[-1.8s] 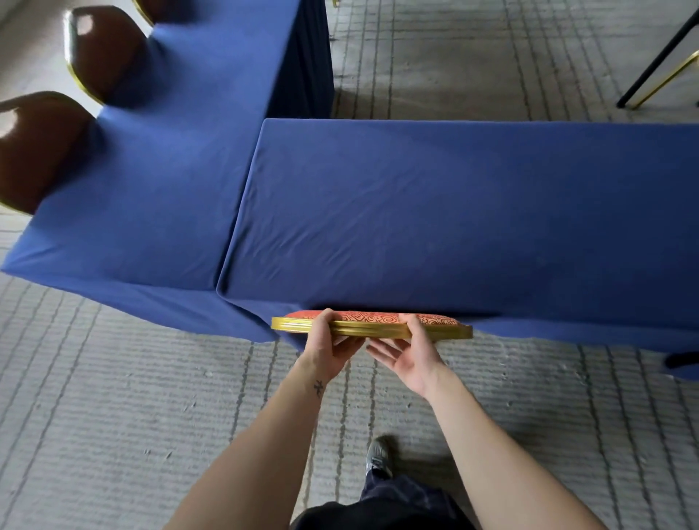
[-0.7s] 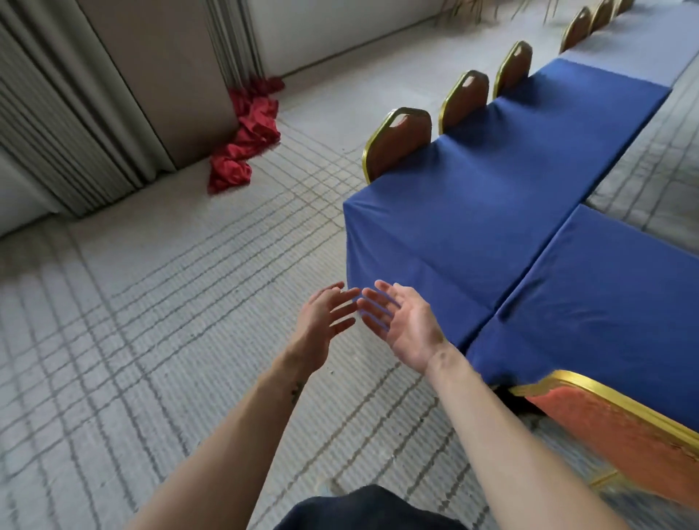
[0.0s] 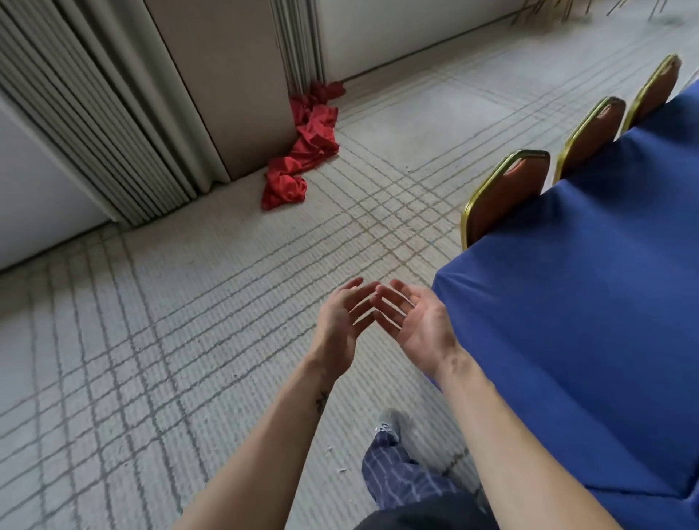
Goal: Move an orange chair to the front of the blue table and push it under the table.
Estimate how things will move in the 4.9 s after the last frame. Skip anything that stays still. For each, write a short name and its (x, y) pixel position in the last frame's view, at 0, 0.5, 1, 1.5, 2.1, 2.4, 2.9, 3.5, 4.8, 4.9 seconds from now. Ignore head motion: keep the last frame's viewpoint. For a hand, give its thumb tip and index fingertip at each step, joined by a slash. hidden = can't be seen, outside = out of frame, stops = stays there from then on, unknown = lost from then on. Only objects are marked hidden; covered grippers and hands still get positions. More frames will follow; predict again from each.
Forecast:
left hand: (358, 289)/(364, 281) (331, 161)/(343, 160) (353, 72)/(365, 78) (427, 30)/(435, 32) outside outside outside outside outside outside
right hand: (408, 288)/(389, 285) (387, 153)/(373, 156) (395, 70)/(387, 73) (462, 34)/(456, 33) outside outside outside outside outside outside

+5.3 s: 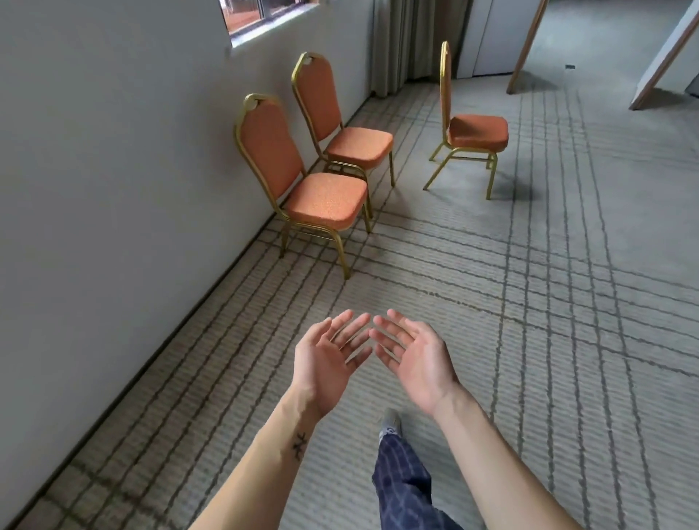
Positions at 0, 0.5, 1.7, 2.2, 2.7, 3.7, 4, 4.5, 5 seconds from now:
orange chair with gold frame: (306, 191) (306, 191) (306, 191) (308, 190) (312, 192) (343, 195) (355, 199) (353, 202) (347, 202)
left hand: (334, 322)/(355, 316) (270, 180)/(285, 180) (228, 80)/(236, 84) (246, 89)/(249, 89) (253, 87)/(258, 88) (326, 77)/(332, 73) (343, 78)/(349, 82) (347, 84)/(361, 81) (342, 83)/(346, 82)
right hand: (406, 321)/(385, 315) (324, 172)/(312, 174) (249, 81)/(244, 84) (249, 92)/(250, 92) (253, 94)/(258, 97) (324, 84)/(329, 84) (341, 90)/(343, 91) (344, 92)/(343, 91) (337, 94)/(337, 91)

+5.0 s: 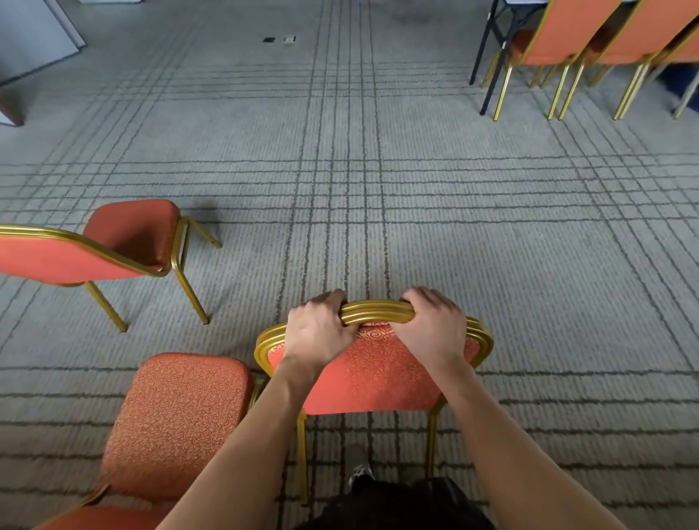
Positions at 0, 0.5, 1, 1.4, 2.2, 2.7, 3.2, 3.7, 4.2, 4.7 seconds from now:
orange chair with gold frame: (371, 369) (372, 372) (414, 345) (491, 308) (604, 202) (666, 155) outside outside outside outside
left hand: (355, 317)/(341, 312) (352, 321)/(334, 328) (404, 274)/(386, 278) (520, 224)/(498, 226) (642, 136)/(618, 133) outside/(697, 91) outside outside outside outside
right hand: (396, 315)/(404, 309) (396, 329)/(410, 327) (448, 284)/(473, 292) (553, 246)/(575, 261) (674, 149)/(696, 159) outside outside outside outside outside

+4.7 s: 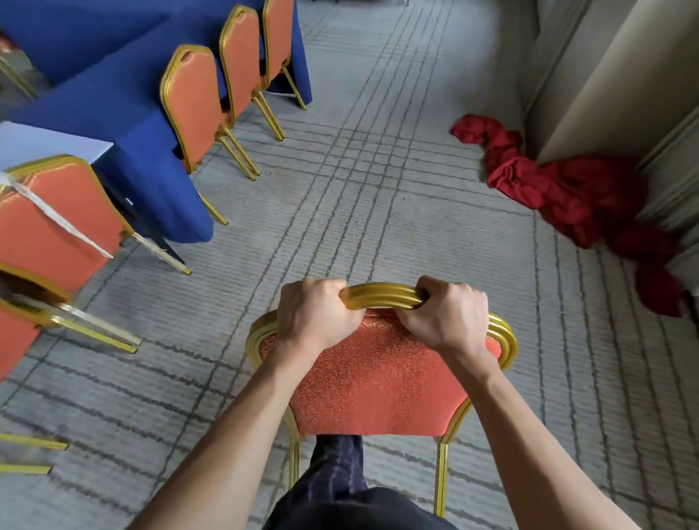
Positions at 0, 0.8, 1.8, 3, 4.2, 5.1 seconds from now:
orange chair with gold frame: (378, 372) (401, 105) outside outside outside outside
left hand: (360, 298)/(329, 307) (394, 75)/(379, 71) outside outside outside outside
right hand: (404, 302)/(432, 310) (417, 78)/(433, 84) outside outside outside outside

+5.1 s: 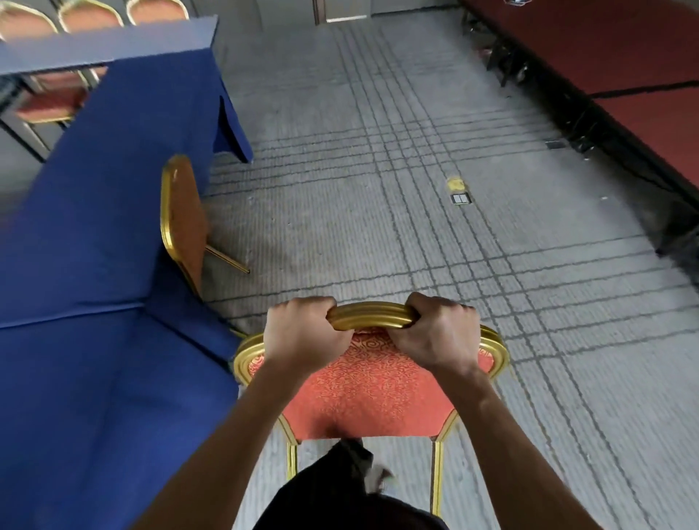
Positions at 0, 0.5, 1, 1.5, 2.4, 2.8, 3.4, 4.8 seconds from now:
orange chair with gold frame: (369, 385) (336, 214) (304, 131) (273, 84) (209, 54) (205, 61) (210, 60) (283, 72)
left hand: (340, 326)/(318, 332) (317, 186)/(302, 189) (284, 120)/(276, 122) (252, 80)/(247, 83) (199, 71)/(189, 57) (193, 78)/(189, 66) (198, 76)/(190, 65) (300, 81)/(292, 93)
right hand: (396, 321)/(417, 324) (357, 182)/(370, 182) (315, 111)/(327, 109) (278, 77)/(288, 71) (202, 50)/(210, 49) (198, 64)/(205, 57) (194, 57)/(199, 51) (289, 66)/(293, 77)

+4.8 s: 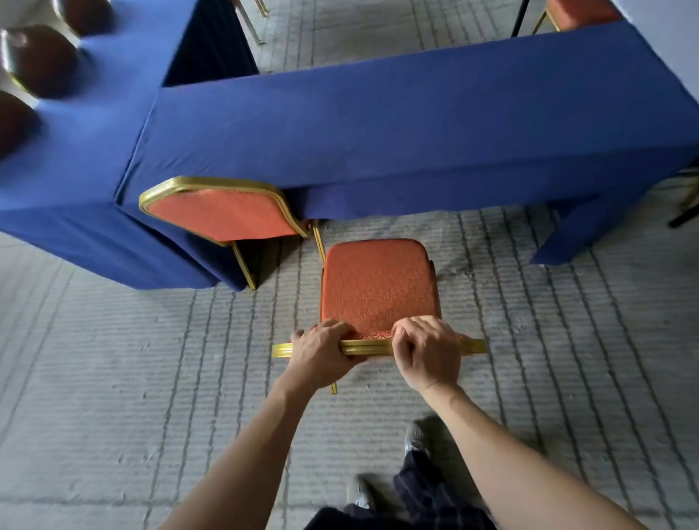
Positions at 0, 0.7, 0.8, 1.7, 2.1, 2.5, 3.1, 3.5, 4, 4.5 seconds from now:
orange chair with gold frame: (379, 311) (359, 365) (359, 365) (371, 293) (376, 262) (375, 241) (369, 207) stops
left hand: (372, 352)/(357, 334) (347, 430)/(320, 367) (336, 418)/(286, 393) (348, 328)/(349, 327) (347, 275)/(348, 273) (345, 237)/(345, 236) (337, 175)/(338, 176) (337, 162)/(338, 167) (336, 175)/(345, 186) (304, 265)/(323, 260)
right hand: (403, 324)/(398, 336) (401, 385)/(421, 363) (398, 384)/(454, 387) (399, 327)/(396, 327) (393, 271)/(390, 272) (389, 232)/(389, 233) (375, 165)/(375, 167) (374, 153)/(372, 159) (375, 171)/(372, 177) (357, 253)/(346, 256)

